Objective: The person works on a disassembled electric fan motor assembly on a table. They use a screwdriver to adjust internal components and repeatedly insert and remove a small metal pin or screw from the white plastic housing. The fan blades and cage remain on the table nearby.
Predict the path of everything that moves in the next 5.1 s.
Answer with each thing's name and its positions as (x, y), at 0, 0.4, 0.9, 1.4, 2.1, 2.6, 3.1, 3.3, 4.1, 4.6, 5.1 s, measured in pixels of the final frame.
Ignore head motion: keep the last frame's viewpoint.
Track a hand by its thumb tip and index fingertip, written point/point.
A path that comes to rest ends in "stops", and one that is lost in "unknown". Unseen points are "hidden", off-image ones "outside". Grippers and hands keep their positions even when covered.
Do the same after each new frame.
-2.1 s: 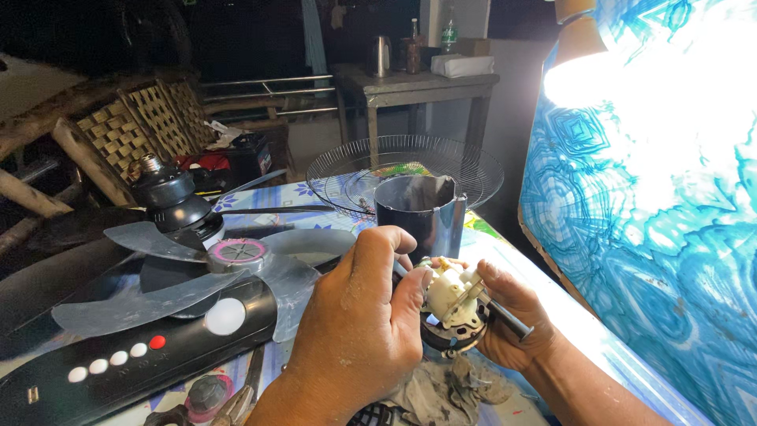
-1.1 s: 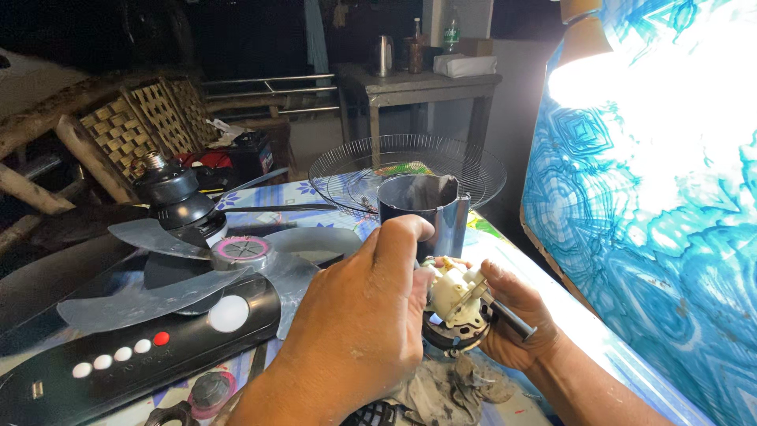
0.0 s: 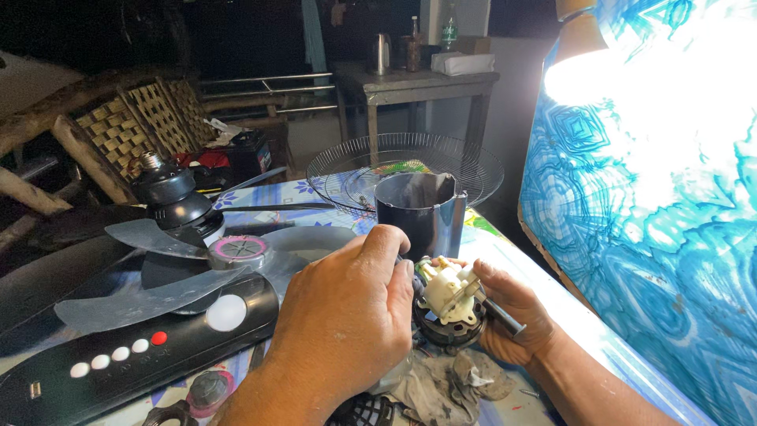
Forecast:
black-handled screwdriver: (415, 282) (414, 287) (412, 268) (410, 251) (423, 274) (422, 268) (408, 253) (411, 256) (422, 268) (428, 276) (422, 239)
left hand: (404, 265)/(399, 247) (405, 269)/(397, 260) (409, 281)/(405, 266) (429, 264)/(404, 235) (426, 252)/(426, 225) (424, 259)/(423, 218) (426, 253)/(411, 219) (429, 255)/(424, 216) (430, 260)/(423, 199) (440, 235)/(425, 230) (450, 242)/(423, 240)
right hand: (483, 260)/(437, 264) (477, 263)/(434, 274) (468, 245)/(436, 265) (468, 251)/(441, 271) (467, 264)/(446, 277) (468, 264)/(448, 278) (468, 266)/(447, 279) (468, 266)/(447, 279) (468, 265)/(446, 280) (470, 268)/(447, 281) (465, 268)/(451, 291)

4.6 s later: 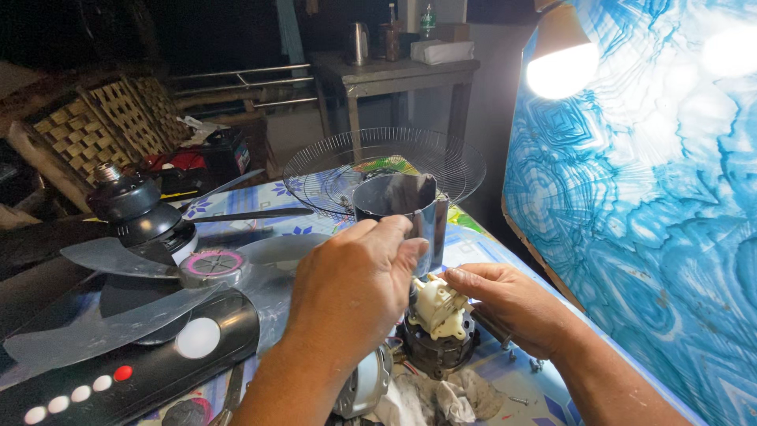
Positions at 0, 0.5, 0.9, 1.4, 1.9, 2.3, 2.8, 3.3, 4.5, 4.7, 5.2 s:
black-handled screwdriver: (410, 290) (403, 250) hidden hidden hidden hidden hidden hidden hidden hidden (398, 263)
left hand: (421, 247)/(405, 241) (432, 253)/(404, 250) (424, 266)/(415, 227) (407, 264)/(411, 255) (408, 265)/(384, 259) (414, 263)/(411, 244) (413, 252)/(388, 265) (412, 265)/(406, 249) (421, 264)/(400, 266) (420, 256)/(386, 264) (427, 260)/(383, 278)

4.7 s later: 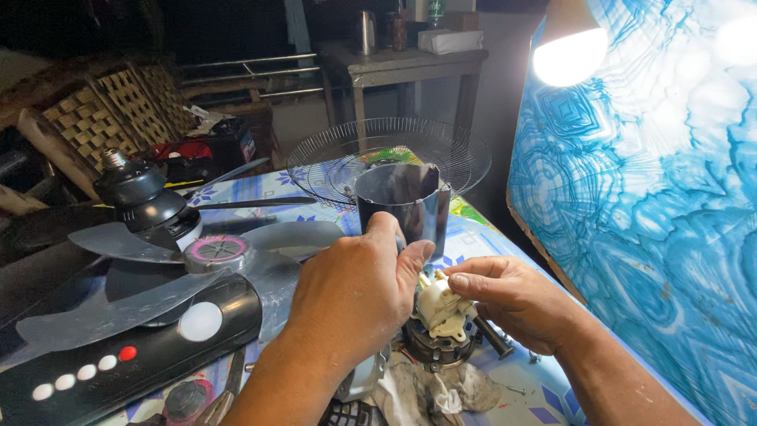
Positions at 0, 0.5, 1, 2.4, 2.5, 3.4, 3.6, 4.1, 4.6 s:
black-handled screwdriver: hidden (400, 253) hidden hidden hidden (409, 262) (406, 263) (399, 265) (396, 300)
small metal screw: hidden hidden hidden hidden hidden hidden hidden (496, 346) (515, 350)
left hand: (423, 246)/(389, 254) (430, 250)/(386, 268) (430, 246)/(388, 254) (426, 246)/(402, 240) (428, 253)/(407, 240) (427, 265)/(409, 258) (431, 274)/(413, 263) (417, 258)/(395, 249) (398, 294)/(393, 295)
right hand: (456, 277)/(439, 283) (461, 277)/(444, 286) (462, 274)/(448, 280) (457, 277)/(445, 283) (460, 278)/(448, 283) (462, 280)/(448, 284) (459, 278)/(445, 282) (468, 269)/(460, 272) (521, 355)/(520, 345)

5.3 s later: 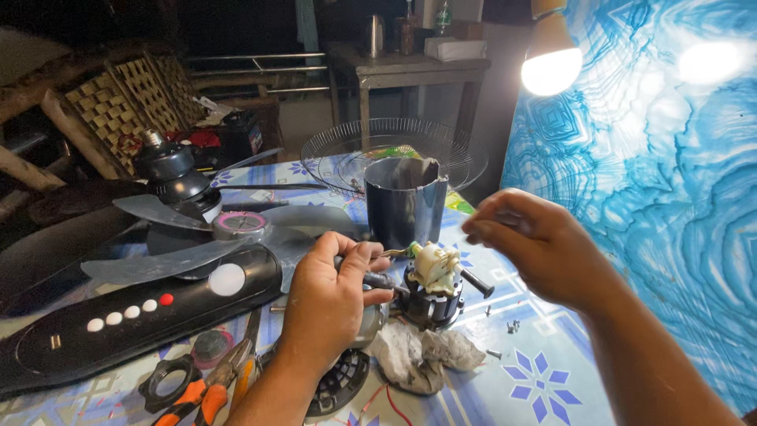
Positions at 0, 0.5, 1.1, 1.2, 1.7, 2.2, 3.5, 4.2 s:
fan motor housing with white plastic gearbox: (433, 282) (433, 282) (433, 282) (433, 282) (442, 281) (440, 270) (424, 261) (426, 258)
black-handled screwdriver: (371, 279) (362, 267) (377, 279) (376, 283) (379, 283) (390, 291) hidden hidden
small metal screw: (466, 232) (389, 246) (405, 248) (407, 248) (410, 254) (428, 278) hidden hidden
left hand: (368, 239)/(369, 256) (392, 253)/(386, 237) (400, 254)/(398, 251) (403, 255)/(401, 254) (407, 261)/(407, 262) (420, 284)/(415, 278) (414, 283)/(414, 270) (423, 291)/(420, 284)
right hand: (479, 231)/(475, 229) (405, 237)/(394, 242) (447, 236)/(436, 219) (473, 219)/(465, 210) (456, 242)/(432, 254) (434, 263)/(421, 244) (450, 244)/(414, 236) (441, 232)/(404, 235)

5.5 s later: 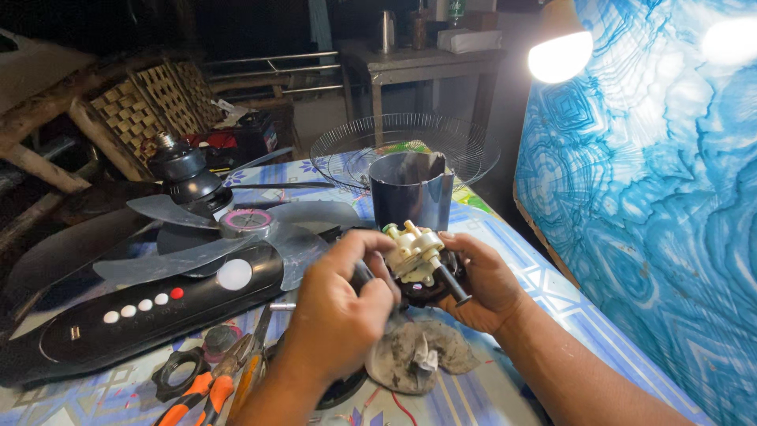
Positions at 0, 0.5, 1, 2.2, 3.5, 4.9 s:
fan motor housing with white plastic gearbox: (420, 262) (428, 260) (429, 262) (432, 268) (436, 275) (436, 275)
black-handled screwdriver: (364, 278) (381, 256) (370, 272) (406, 263) (404, 272) (405, 273)
small dark metal screw: (486, 362) (486, 362) (486, 362) (486, 362) (486, 362) (494, 283)
left hand: (382, 284)/(394, 255) (391, 259)/(390, 237) (389, 260)/(383, 242) (421, 276)/(406, 250) (419, 284)/(409, 252) (419, 286)/(408, 260)
right hand: (447, 233)/(409, 240) (452, 235)/(409, 240) (453, 231)/(419, 240) (451, 301)/(435, 282) (519, 309)/(516, 307) (500, 285)/(494, 282)

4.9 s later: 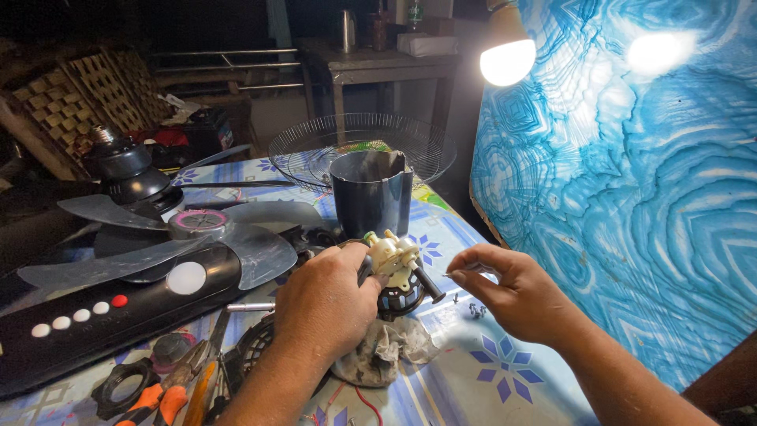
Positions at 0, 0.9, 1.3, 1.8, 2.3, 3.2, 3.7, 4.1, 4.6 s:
small dark metal screw: (447, 276) (448, 279) (446, 345) (415, 270) hidden hidden hidden hidden hidden
right hand: (456, 278)/(450, 276) (442, 281)/(436, 280) (442, 345)/(434, 351) (428, 274)/(419, 270) (413, 290)/(400, 278) (412, 290)/(412, 284) (422, 296)/(408, 283) (418, 295)/(411, 286) (414, 296)/(395, 279)

